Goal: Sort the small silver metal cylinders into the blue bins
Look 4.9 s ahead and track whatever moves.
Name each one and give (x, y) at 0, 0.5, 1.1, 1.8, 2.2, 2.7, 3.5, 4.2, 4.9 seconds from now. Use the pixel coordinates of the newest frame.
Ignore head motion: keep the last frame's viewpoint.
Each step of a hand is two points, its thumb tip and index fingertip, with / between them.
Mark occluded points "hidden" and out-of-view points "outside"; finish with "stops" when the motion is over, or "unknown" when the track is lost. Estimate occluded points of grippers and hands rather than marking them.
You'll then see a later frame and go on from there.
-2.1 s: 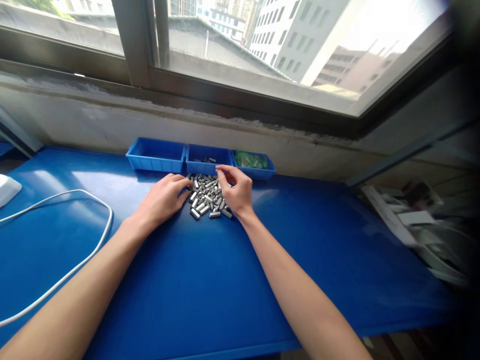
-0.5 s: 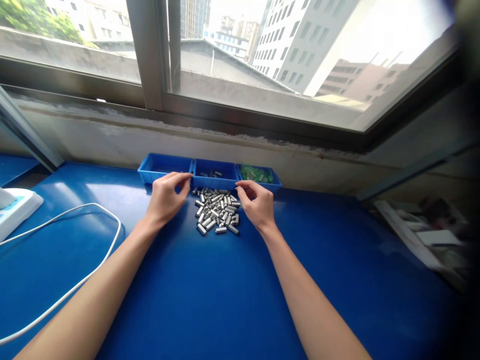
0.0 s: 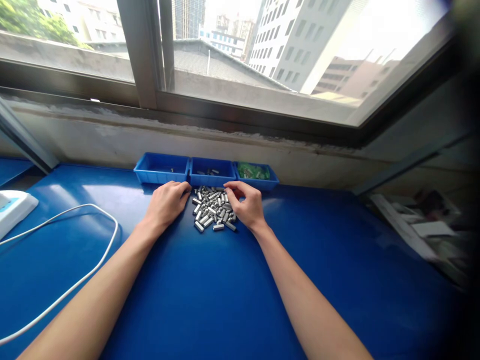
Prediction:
small silver metal cylinder: hidden hidden hidden hidden hidden hidden (195, 203) (197, 202) (177, 171)
left hand: (189, 193)/(191, 190) (198, 183)/(197, 184) (202, 184)/(202, 185) (193, 195)/(196, 191) (195, 198)/(199, 196) (190, 202)/(195, 198) (191, 196)/(191, 197) (193, 200)/(196, 199) (181, 167)/(176, 165)
right hand: (228, 189)/(224, 188) (220, 192)/(216, 187) (207, 191)/(207, 187) (222, 180)/(219, 177) (224, 184)/(219, 181) (223, 184)/(218, 182) (221, 184)/(217, 184) (220, 185)/(216, 186) (218, 186)/(215, 187)

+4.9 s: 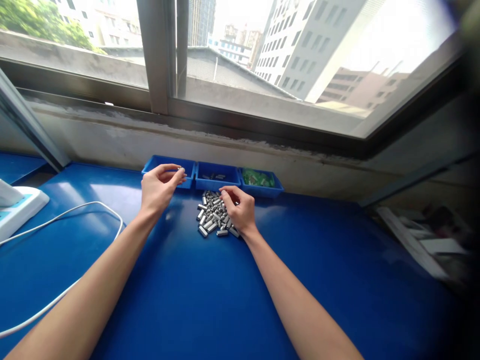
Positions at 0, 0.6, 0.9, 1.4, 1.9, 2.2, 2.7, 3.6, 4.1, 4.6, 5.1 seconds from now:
small silver metal cylinder: hidden hidden hidden hidden (206, 194) (206, 195) (180, 176) hidden hidden hidden hidden
small silver metal cylinder: hidden hidden hidden hidden hidden hidden hidden hidden (210, 200) (205, 193) (191, 183)
left hand: (187, 171)/(182, 169) (203, 199)/(207, 198) (199, 197)/(203, 195) (197, 194)/(201, 191) (207, 199)/(207, 187) (207, 200)/(204, 194) (181, 171)/(177, 169) (191, 185)/(196, 184) (194, 188)/(199, 186) (205, 197)/(204, 193) (196, 183)/(187, 180)
right hand: (223, 192)/(219, 192) (220, 204)/(211, 204) (220, 206)/(211, 208) (221, 207)/(214, 209) (208, 195)/(208, 192) (206, 193)/(208, 191) (210, 195)/(209, 195) (220, 211)/(215, 210) (216, 203)/(211, 199) (207, 191)/(209, 182) (206, 188)/(207, 184)

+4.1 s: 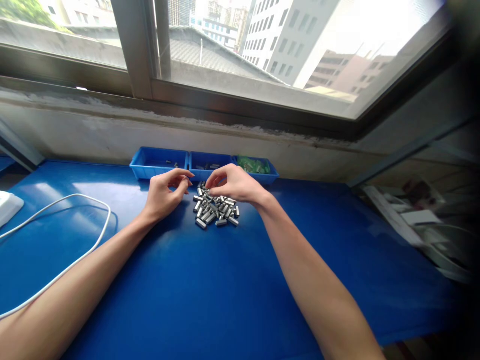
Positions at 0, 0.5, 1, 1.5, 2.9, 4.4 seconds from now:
small silver metal cylinder: (207, 191) (201, 185) (185, 174) hidden hidden hidden
left hand: (189, 180)/(194, 178) (201, 188)/(199, 184) (190, 174)/(181, 171) (181, 166)/(181, 162) (191, 178)/(193, 175) (171, 157)/(177, 162)
right hand: (213, 193)/(207, 190) (203, 182)/(205, 172) (202, 179)/(202, 175) (217, 203)/(212, 201) (221, 197)/(217, 196) (214, 192)/(216, 185)

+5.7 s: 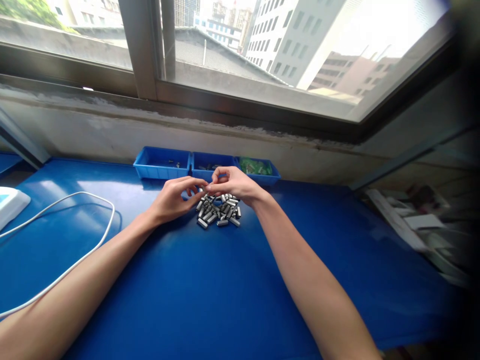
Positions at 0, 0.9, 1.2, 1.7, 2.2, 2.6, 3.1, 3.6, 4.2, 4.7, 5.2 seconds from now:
small silver metal cylinder: (205, 190) (177, 165) hidden hidden hidden hidden hidden hidden hidden hidden hidden
small silver metal cylinder: hidden hidden hidden hidden hidden hidden hidden hidden (204, 190) (173, 200) (136, 212)
left hand: (205, 194)/(208, 186) (180, 164)/(176, 163) (189, 170)/(186, 170) (193, 174)/(191, 176) (194, 176)/(191, 177) (194, 177)/(192, 178) (194, 178)/(193, 178) (195, 178)/(194, 180) (203, 196)/(207, 187) (190, 172)/(185, 177) (183, 176)/(182, 180)
right hand: (204, 192)/(215, 183) (216, 206)/(211, 205) (216, 205)/(212, 204) (216, 199)/(211, 198) (215, 208)/(211, 206) (211, 203)/(209, 200) (219, 196)/(213, 193) (217, 203)/(209, 199) (210, 188)/(210, 178) (208, 188)/(208, 183) (218, 197)/(213, 194)

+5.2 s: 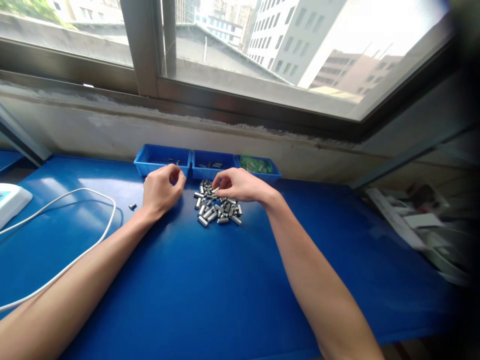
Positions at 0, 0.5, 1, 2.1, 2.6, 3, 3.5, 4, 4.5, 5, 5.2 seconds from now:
small silver metal cylinder: (133, 207) (133, 207) (186, 199) hidden hidden hidden hidden hidden hidden hidden hidden
small silver metal cylinder: hidden hidden hidden hidden (214, 188) (209, 177) (190, 162) hidden hidden hidden hidden
small silver metal cylinder: hidden hidden hidden hidden hidden hidden hidden hidden hidden (208, 186) (207, 175)
left hand: (183, 174)/(183, 178) (172, 191)/(167, 184) (178, 195)/(185, 192) (197, 174)/(201, 174) (204, 182)/(207, 181) (212, 183)/(210, 175) (195, 159)/(189, 158) (184, 151)/(182, 154) (198, 161)/(196, 165) (202, 165)/(198, 168) (206, 169)/(202, 170)
right hand: (218, 195)/(214, 192) (218, 195)/(214, 193) (217, 197)/(214, 194) (222, 203)/(218, 201) (218, 192)/(215, 191) (209, 183)/(210, 178) (207, 180)/(207, 172) (215, 196)/(209, 192) (218, 198)/(212, 199) (210, 189)/(209, 185) (208, 177)/(212, 171)

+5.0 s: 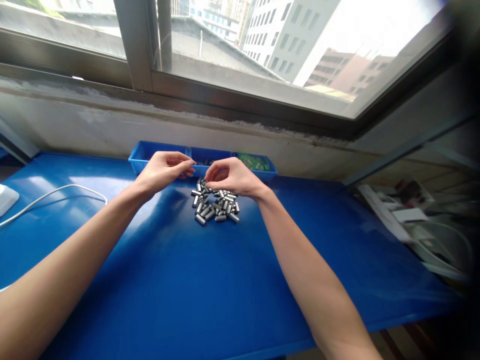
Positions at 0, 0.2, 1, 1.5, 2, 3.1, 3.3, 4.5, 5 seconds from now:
small silver metal cylinder: (205, 183) (205, 172) (202, 170) (188, 158) hidden hidden hidden hidden hidden
left hand: (199, 162)/(195, 165) (203, 166)/(199, 168) (206, 174)/(201, 171) (190, 156)/(186, 152) (181, 153)/(181, 147) (198, 165)/(197, 165) (198, 165)/(198, 165) (183, 150)/(176, 151) (180, 151)/(178, 152)
right hand: (208, 187)/(207, 182) (206, 175)/(209, 168) (201, 169)/(206, 167) (202, 173)/(202, 171) (211, 198)/(207, 195) (211, 199)/(207, 199) (211, 199)/(208, 199) (208, 189)/(210, 186) (213, 196)/(209, 197)

